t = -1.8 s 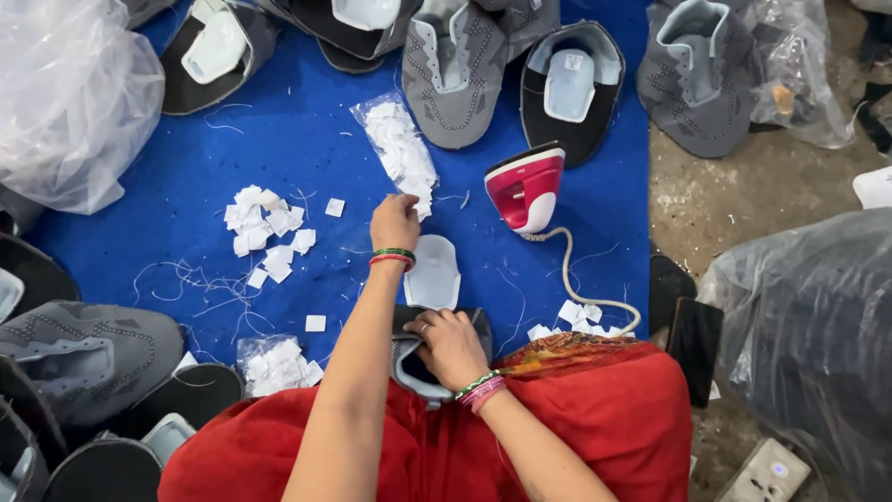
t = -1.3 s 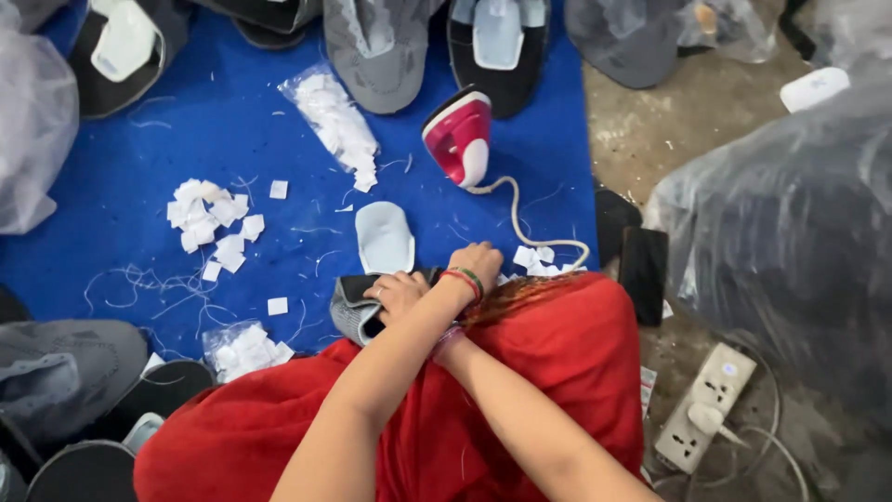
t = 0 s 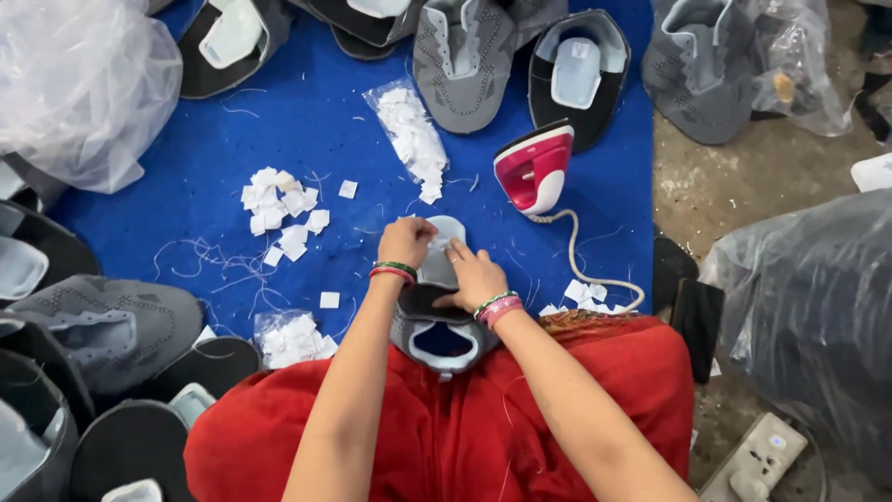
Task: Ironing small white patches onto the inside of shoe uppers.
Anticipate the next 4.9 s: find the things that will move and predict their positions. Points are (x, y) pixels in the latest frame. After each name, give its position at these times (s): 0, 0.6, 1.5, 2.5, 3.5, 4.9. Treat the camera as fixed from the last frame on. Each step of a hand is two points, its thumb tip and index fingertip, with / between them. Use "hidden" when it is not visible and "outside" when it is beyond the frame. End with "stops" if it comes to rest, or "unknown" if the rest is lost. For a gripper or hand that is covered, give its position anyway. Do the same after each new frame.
pink and white iron: (535, 170) (535, 170) (535, 170) (483, 227) (489, 245) (500, 176)
gray shoe upper with black lining: (440, 310) (448, 314) (449, 317) (454, 329) (444, 323) (445, 324)
left hand: (426, 231)/(431, 226) (431, 245)/(433, 223) (427, 275)/(437, 240) (426, 276)/(439, 247) (496, 333)/(472, 293) (497, 342)/(476, 296)
right hand: (439, 306)/(450, 248) (439, 311)/(447, 239) (442, 307)/(448, 239) (446, 241)/(474, 227) (461, 270)/(483, 248) (490, 183)/(527, 175)

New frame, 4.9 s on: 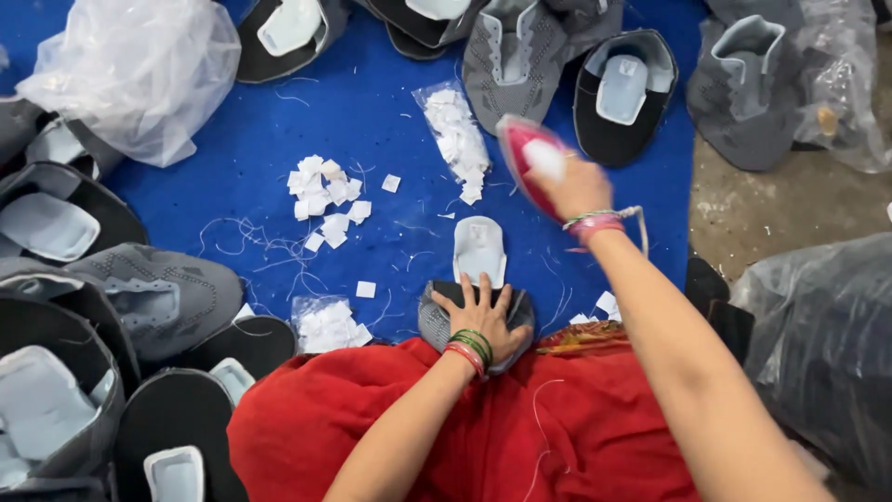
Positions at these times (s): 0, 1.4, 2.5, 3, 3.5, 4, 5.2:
pink and white iron: (544, 167) (586, 176) stops
gray shoe upper with black lining: (477, 310) (489, 166) hidden hidden hidden hidden hidden
gray shoe upper with black lining: hidden hidden outside (348, 302) (509, 285) (487, 290) (483, 303)
small white patch: (479, 237) (506, 104) hidden hidden hidden hidden hidden
left hand: (528, 329)/(508, 285) (442, 309)/(461, 275) (11, 458)/outside (278, 187)/(345, 152) (496, 300)/(463, 256) (469, 244)/(450, 238) (466, 225)/(467, 223)
right hand: (530, 174)/(566, 168) (525, 213)/(522, 185) (496, 291)/(480, 287) (497, 288)/(412, 275) (553, 251)/(515, 250) (483, 324)/(471, 303) (477, 302)/(477, 235)

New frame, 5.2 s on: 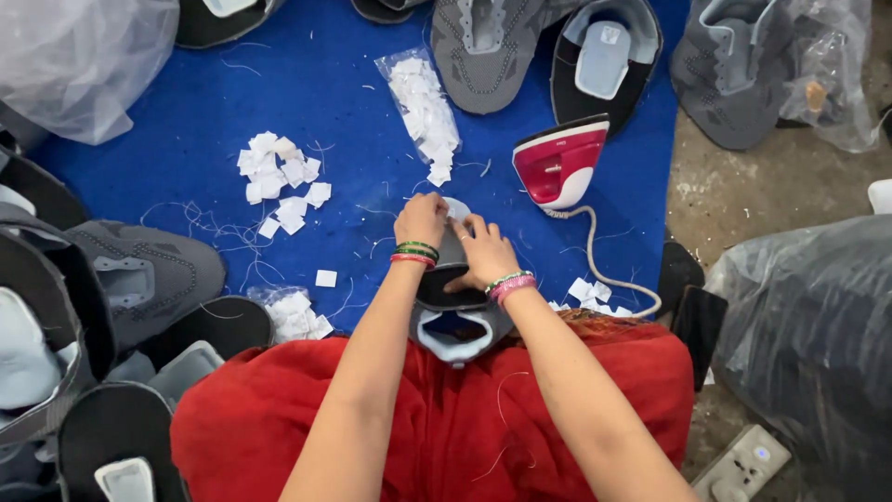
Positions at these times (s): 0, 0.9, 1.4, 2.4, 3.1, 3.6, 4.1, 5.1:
pink and white iron: (562, 166) (562, 166) (554, 148) (481, 210) (495, 187) (486, 227) (497, 207) (574, 174)
left hand: (442, 210)/(444, 208) (424, 252)/(440, 219) (424, 255)/(443, 218) (494, 292)/(474, 253) stops
right hand: (451, 291)/(453, 221) (461, 256)/(477, 214) (542, 181)/(559, 167) (449, 219)/(473, 195) (455, 200)/(483, 183) (459, 234)/(478, 199) (468, 213)/(490, 185) (452, 230)/(456, 217)

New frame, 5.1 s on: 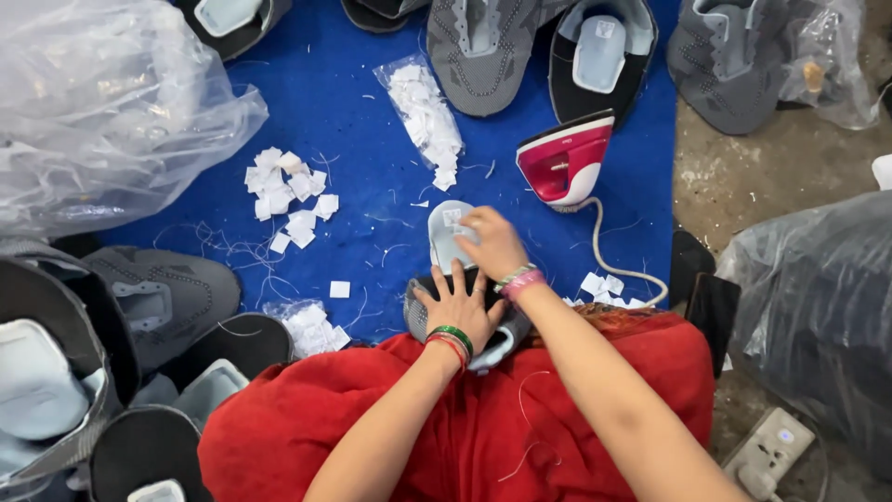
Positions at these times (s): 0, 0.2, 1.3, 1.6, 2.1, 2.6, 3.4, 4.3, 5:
gray shoe upper with black lining: (464, 303) (460, 299) outside outside outside hidden hidden hidden hidden
gray shoe upper with black lining: (47, 365) (47, 365) (29, 371) (41, 340) (483, 218) (504, 220) (450, 309) (455, 317) (463, 310)
small white patch: hidden hidden hidden hidden hidden hidden hidden (350, 206) (474, 222)
left hand: (506, 303)/(482, 265) (507, 303)/(478, 264) (146, 400)/(71, 374) (32, 308)/(34, 283) (389, 206)/(404, 173) (494, 243)/(489, 218) (299, 231)/(300, 217) (344, 207)/(344, 201) (467, 220)/(473, 211)
right hand: (458, 237)/(461, 224) (445, 217)/(449, 209) (546, 17)/(561, 35) (453, 208)/(444, 180) (523, 219)/(509, 183) (585, 154)/(528, 155) (444, 323)/(427, 302) (456, 316)/(455, 293) (457, 305)/(477, 234)

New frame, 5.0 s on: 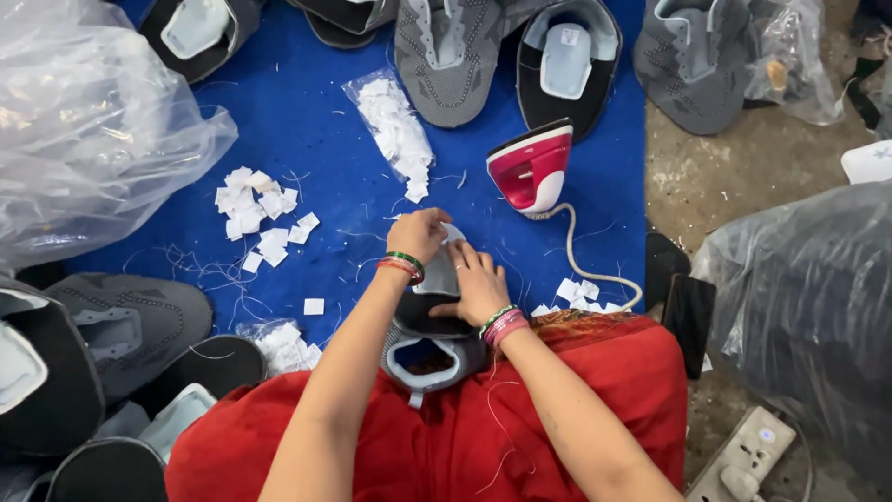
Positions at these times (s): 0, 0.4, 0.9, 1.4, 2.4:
pink and white iron: (531, 169) (531, 169) (531, 169) (520, 176) (437, 253)
left hand: (440, 229)/(446, 220) (428, 231)/(431, 214) (423, 279)/(432, 245) (420, 277)/(433, 244) (477, 366)/(458, 313)
right hand: (433, 315)/(451, 243) (433, 317)/(448, 241) (438, 314)/(446, 242) (514, 215)/(561, 197) (429, 240)/(456, 220)

